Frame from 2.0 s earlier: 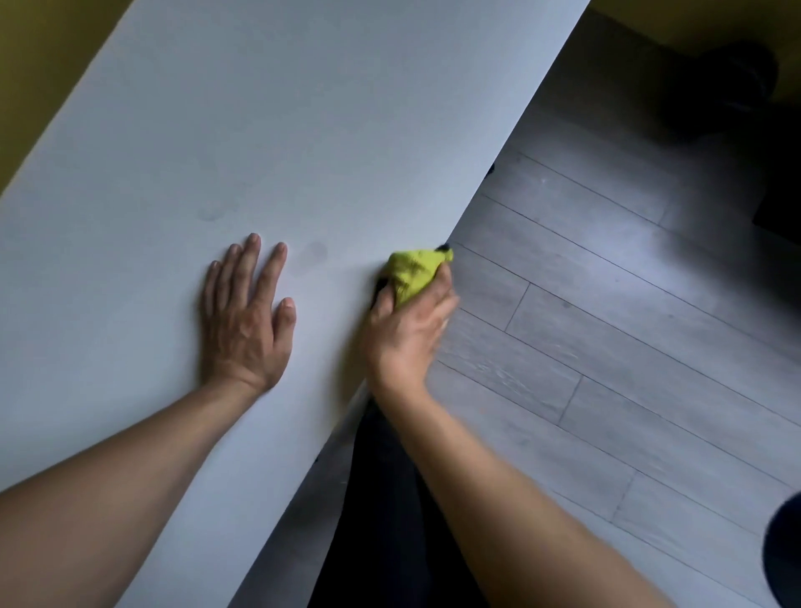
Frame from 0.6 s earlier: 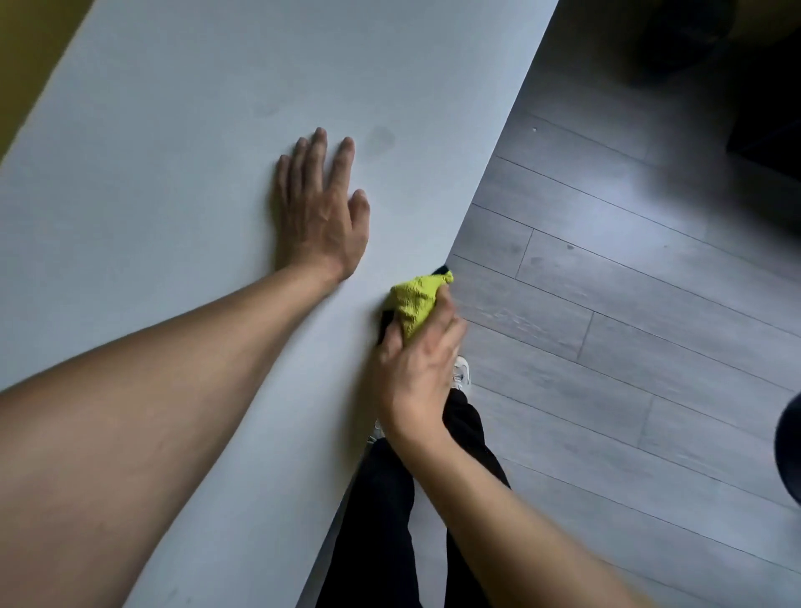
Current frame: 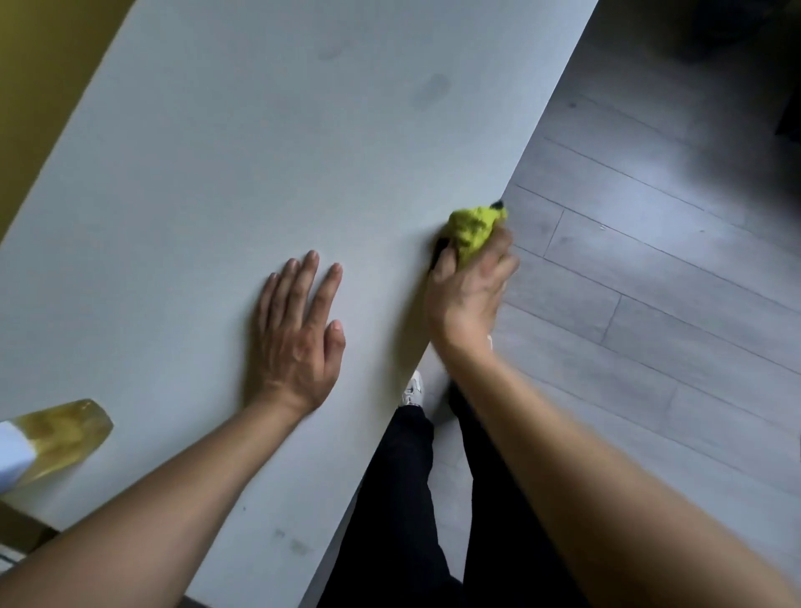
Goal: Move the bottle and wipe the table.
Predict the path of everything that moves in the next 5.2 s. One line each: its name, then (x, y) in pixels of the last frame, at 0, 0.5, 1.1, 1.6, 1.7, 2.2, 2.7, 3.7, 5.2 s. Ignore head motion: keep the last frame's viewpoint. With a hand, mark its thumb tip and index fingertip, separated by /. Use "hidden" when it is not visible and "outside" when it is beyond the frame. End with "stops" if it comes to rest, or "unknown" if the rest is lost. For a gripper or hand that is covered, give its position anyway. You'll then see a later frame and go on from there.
yellow-green cleaning cloth: (472, 233) (505, 157) (401, 367) (374, 414) (338, 493) (369, 422) outside (271, 387) (54, 397)
left hand: (333, 315)/(329, 265) (332, 318)/(330, 264) (329, 318)/(330, 267) (312, 344)/(321, 292) (294, 389)/(303, 338) (229, 598)/(226, 524) outside/(224, 537) (171, 554)/(97, 543) (270, 492)/(230, 524)
right hand: (447, 253)/(497, 225) (483, 177)/(533, 162) (374, 387)/(429, 354) (350, 435)/(405, 402) (308, 518)/(363, 477) (350, 442)/(401, 419) outside/(306, 602) (290, 419)/(235, 381) (93, 371)/(26, 425)

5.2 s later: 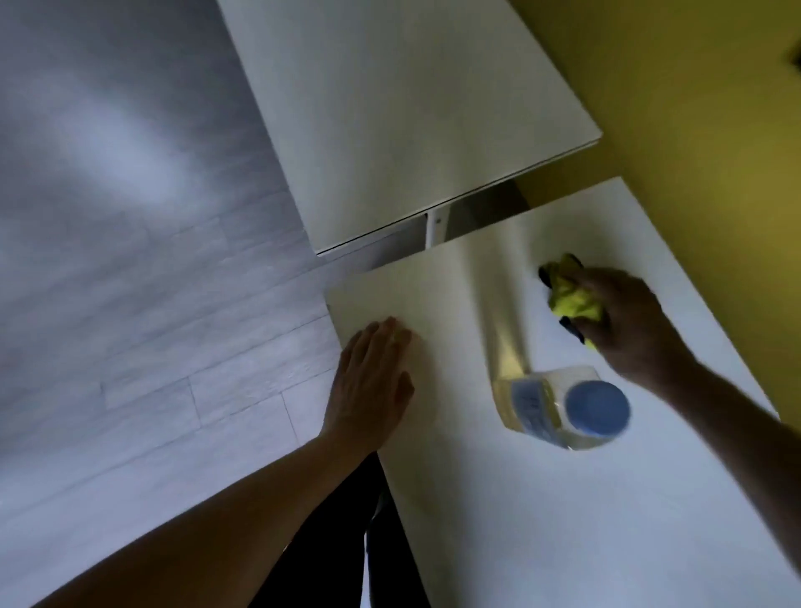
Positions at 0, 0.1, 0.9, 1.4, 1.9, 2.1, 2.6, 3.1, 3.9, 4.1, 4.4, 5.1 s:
yellow-green cleaning cloth: (572, 298) (521, 266) (426, 252) (454, 241) (478, 235) (579, 193) (557, 196) (641, 212) (703, 304) (704, 308) (656, 243) (702, 315)
left hand: (403, 372)/(404, 329) (400, 373)/(400, 331) (403, 368)/(398, 330) (402, 369)/(397, 332) (478, 324)/(484, 292) (483, 324)/(488, 292) (488, 308)/(487, 300) (566, 282)/(587, 256) (574, 280)/(597, 258) (577, 285)/(599, 263) (580, 303)/(599, 279) (613, 376)/(669, 364)
right hand: (571, 326)/(566, 274) (519, 289)/(504, 246) (420, 271)/(406, 246) (449, 258)/(442, 231) (470, 250)/(466, 226) (567, 201)/(570, 189) (536, 207)/(545, 185) (632, 215)/(655, 209) (699, 303)/(711, 299) (698, 304)/(715, 300) (653, 240)/(671, 236) (700, 310)/(716, 303)

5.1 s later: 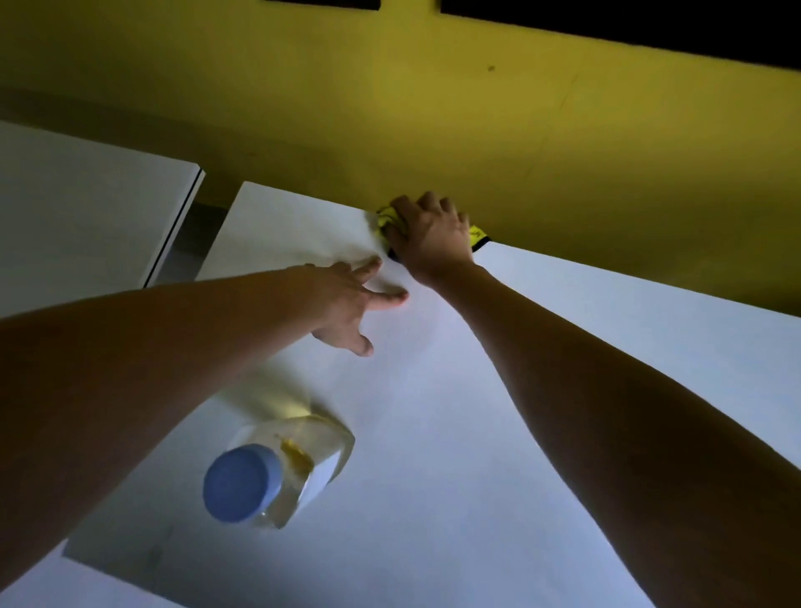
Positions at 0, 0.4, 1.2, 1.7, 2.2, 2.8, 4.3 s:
yellow-green cleaning cloth: (396, 226) (549, 261) (631, 279) (701, 295) (550, 260) (667, 287) outside
left hand: (373, 344)/(406, 287) (427, 337)/(418, 288) (512, 369)/(483, 308) (511, 368)/(484, 307) (510, 366)/(485, 308) (534, 368)/(533, 330) outside
right hand: (387, 226)/(397, 207) (544, 265)/(552, 249) (627, 281)/(634, 270) (698, 303)/(693, 287) (542, 268)/(554, 258) (666, 294)/(672, 283) outside/(800, 302)

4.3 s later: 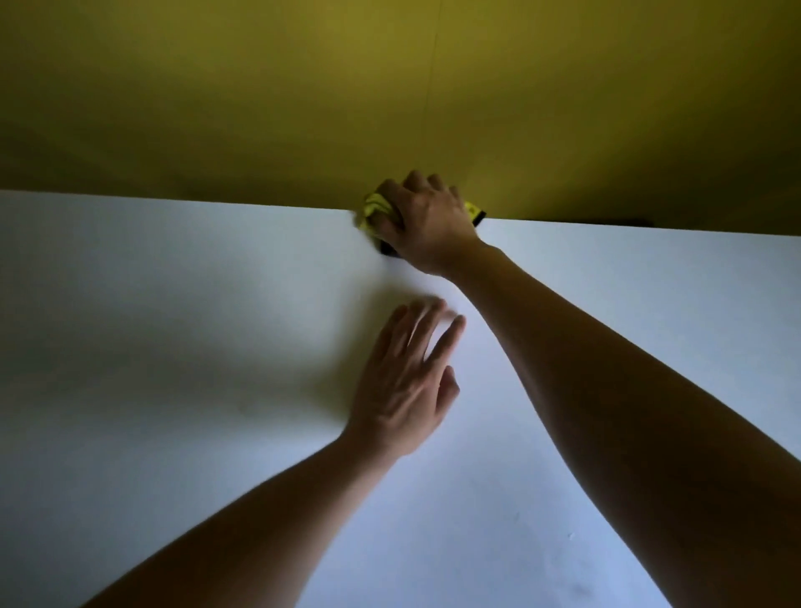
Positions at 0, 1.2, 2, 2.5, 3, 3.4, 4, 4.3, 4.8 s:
yellow-green cleaning cloth: (386, 216) (554, 224) (647, 228) (675, 230) (649, 226) outside outside outside (789, 563)
left hand: (441, 364)/(449, 316) (443, 359)/(453, 311) (449, 356)/(451, 313) (704, 359)/(699, 307) (706, 357)/(700, 310) (705, 354)/(713, 304) (715, 358)/(713, 308) (707, 387)/(699, 336) (777, 542)/(741, 526)
right hand: (373, 214)/(385, 196) (549, 222)/(562, 217) (648, 228)/(656, 223) (673, 230)/(673, 217) (651, 232)/(647, 216) outside outside outside outside

